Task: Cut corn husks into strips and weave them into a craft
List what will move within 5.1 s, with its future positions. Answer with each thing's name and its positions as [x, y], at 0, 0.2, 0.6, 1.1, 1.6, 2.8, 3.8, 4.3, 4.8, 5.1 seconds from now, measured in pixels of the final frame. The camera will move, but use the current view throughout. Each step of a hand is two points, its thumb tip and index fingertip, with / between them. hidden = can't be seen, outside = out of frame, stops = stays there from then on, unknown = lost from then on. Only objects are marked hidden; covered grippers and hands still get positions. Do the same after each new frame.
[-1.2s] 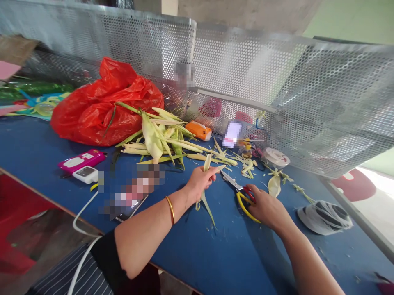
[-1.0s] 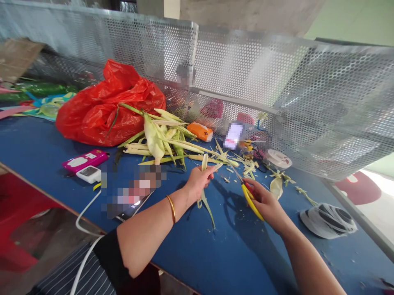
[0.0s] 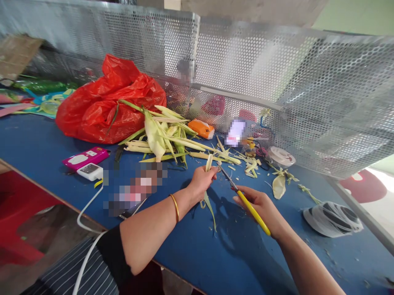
pale green corn husk: [207, 188] [208, 188] [214, 196] [220, 209] [217, 211] [220, 217] [252, 193] [243, 182] [223, 185] [221, 193]
left hand: [220, 167]/[216, 175] [222, 166]/[223, 173] [229, 174]/[231, 182] [247, 192]/[245, 204] [251, 196]/[247, 214] [235, 185]/[245, 210] [249, 200]/[245, 210] [219, 169]/[217, 178] [206, 162]/[203, 159] [220, 171]/[224, 172]
right hand: [231, 196]/[229, 190] [238, 192]/[240, 185] [244, 194]/[243, 190] [243, 184]/[244, 192] [242, 186]/[241, 187] [234, 191]/[232, 191] [269, 180]/[271, 182] [257, 183]/[261, 188] [240, 197]/[240, 204] [232, 207]/[230, 215]

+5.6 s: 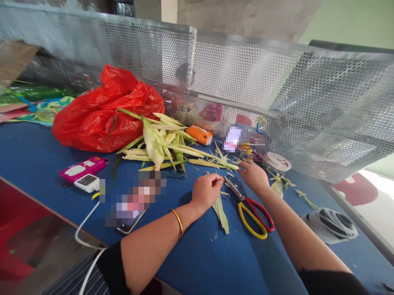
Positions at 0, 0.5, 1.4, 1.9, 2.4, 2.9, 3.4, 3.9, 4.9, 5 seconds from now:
pale green corn husk: [224, 161] [225, 158] [221, 173] [216, 171] [221, 177] [229, 191] [232, 185] [230, 181] [236, 181] [237, 182]
left hand: [220, 181]/[225, 182] [221, 178]/[224, 180] [215, 171]/[218, 171] [216, 173]/[221, 173] [223, 177]/[225, 178] [231, 181]/[233, 188] [224, 176]/[221, 176] [218, 172]/[216, 172] [228, 185]/[233, 185] [227, 186]/[232, 187]
right hand: [239, 169]/[237, 168] [237, 163]/[236, 165] [231, 186]/[230, 185] [239, 183]/[236, 181] [239, 181]/[237, 178] [235, 183]/[236, 186] [241, 186]/[243, 187] [226, 192]/[227, 188] [234, 187]/[233, 185] [233, 189]/[231, 188]

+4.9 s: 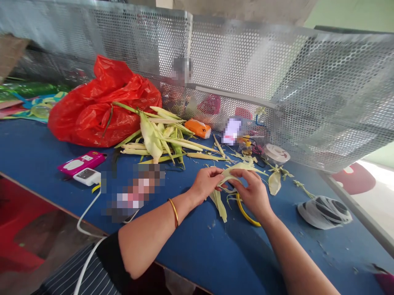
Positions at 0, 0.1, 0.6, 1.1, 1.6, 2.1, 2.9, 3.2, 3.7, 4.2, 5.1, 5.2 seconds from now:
pale green corn husk: [233, 171] [234, 173] [227, 170] [223, 158] [224, 164] [232, 179] [235, 176] [235, 174] [222, 170] [214, 171] [195, 155] [198, 157]
left hand: [225, 176]/[230, 176] [225, 177]/[229, 177] [220, 173]/[222, 174] [212, 167]/[213, 168] [215, 169]/[218, 171] [227, 178]/[228, 183] [226, 177]/[219, 184] [225, 171]/[219, 181] [210, 156]/[212, 171] [213, 162]/[212, 170] [194, 157]/[193, 156] [198, 160]/[196, 158]
right hand: [231, 178]/[230, 175] [230, 179]/[228, 179] [230, 184]/[224, 187] [276, 169]/[272, 168] [281, 169]/[277, 161] [244, 178]/[239, 177] [255, 175]/[250, 173] [255, 175]/[250, 174] [243, 178]/[239, 179] [230, 182]/[228, 182] [257, 165]/[256, 164] [252, 166]/[251, 168]

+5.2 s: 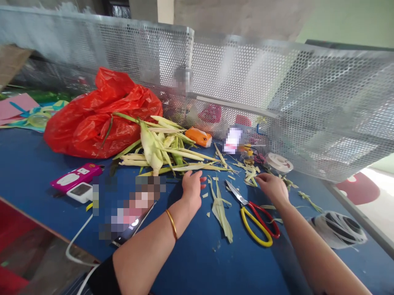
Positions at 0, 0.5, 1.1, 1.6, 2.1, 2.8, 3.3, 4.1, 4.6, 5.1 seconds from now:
scissors with yellow and red handles: [252, 214] [252, 214] [252, 214] [252, 214] [252, 214] [252, 214] [252, 214] [251, 215] [252, 206] [258, 212]
pale green corn husk: [200, 168] [214, 178] [227, 175] [227, 182] [206, 167] [246, 181] [263, 187] [233, 188] [223, 177] [223, 178]
left hand: [201, 172]/[198, 170] [213, 179]/[214, 178] [223, 175]/[223, 166] [227, 183]/[224, 191] [198, 160]/[197, 163] [238, 168]/[241, 171] [257, 196]/[260, 194] [230, 189]/[230, 197] [224, 178]/[223, 184] unknown
right hand: [256, 177]/[255, 179] [260, 176]/[258, 178] [253, 177]/[253, 174] [246, 185]/[243, 180] [287, 185]/[290, 185] [285, 182]/[286, 181] [257, 194]/[255, 196] [249, 202]/[248, 199] [259, 212]/[252, 195] [245, 214]/[244, 197]

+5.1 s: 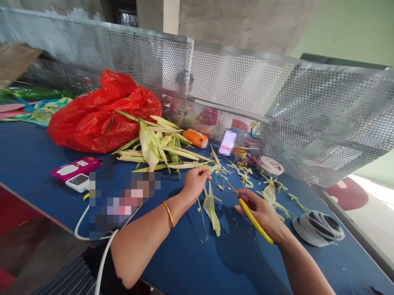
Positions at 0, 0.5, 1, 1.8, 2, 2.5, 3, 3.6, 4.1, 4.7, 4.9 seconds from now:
scissors with yellow and red handles: [245, 207] [243, 208] [248, 197] [268, 217] stops
pale green corn husk: [211, 211] [211, 211] [211, 211] [211, 211] [211, 211] [211, 211] [211, 210] [237, 185] stops
pale green corn husk: [214, 176] [214, 176] [216, 180] [230, 190] [208, 169] [224, 183] [209, 171] [223, 181] stops
right hand: [232, 208]/[233, 194] [230, 204]/[228, 193] [245, 196]/[250, 192] [246, 194]/[242, 197] [260, 187]/[259, 192] [230, 195]/[228, 200] [214, 223]/[222, 229] [235, 193]/[237, 201] [230, 194]/[230, 202] stops

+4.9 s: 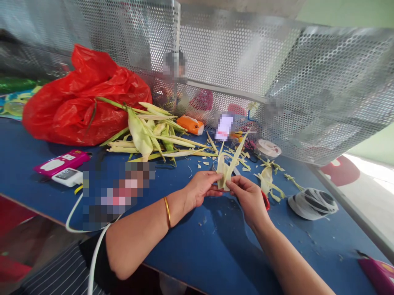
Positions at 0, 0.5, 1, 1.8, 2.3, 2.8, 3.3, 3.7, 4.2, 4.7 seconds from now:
pale green corn husk: [232, 167] [230, 170] [233, 175] [234, 179] [235, 177] [225, 163] [226, 183] [233, 182] [229, 185] [233, 185]
pale green corn husk: [222, 167] [223, 167] [224, 171] [227, 174] [228, 174] [222, 161] [224, 182] [231, 184] [227, 187] [231, 188]
left hand: [224, 176]/[228, 178] [227, 180]/[230, 183] [233, 183]/[232, 186] [227, 184]/[229, 192] [230, 181]/[226, 191] [219, 168]/[220, 179] [224, 184]/[217, 188] [226, 182]/[217, 185] [223, 182]/[214, 190] [223, 178]/[212, 191]
right hand: [225, 180]/[228, 186] [225, 183]/[231, 177] [228, 179]/[229, 180] [222, 186]/[227, 188] [250, 171]/[242, 162] [245, 172]/[241, 186] [227, 186]/[220, 175] [245, 183]/[236, 182] [239, 185]/[231, 182] [256, 186]/[251, 191]

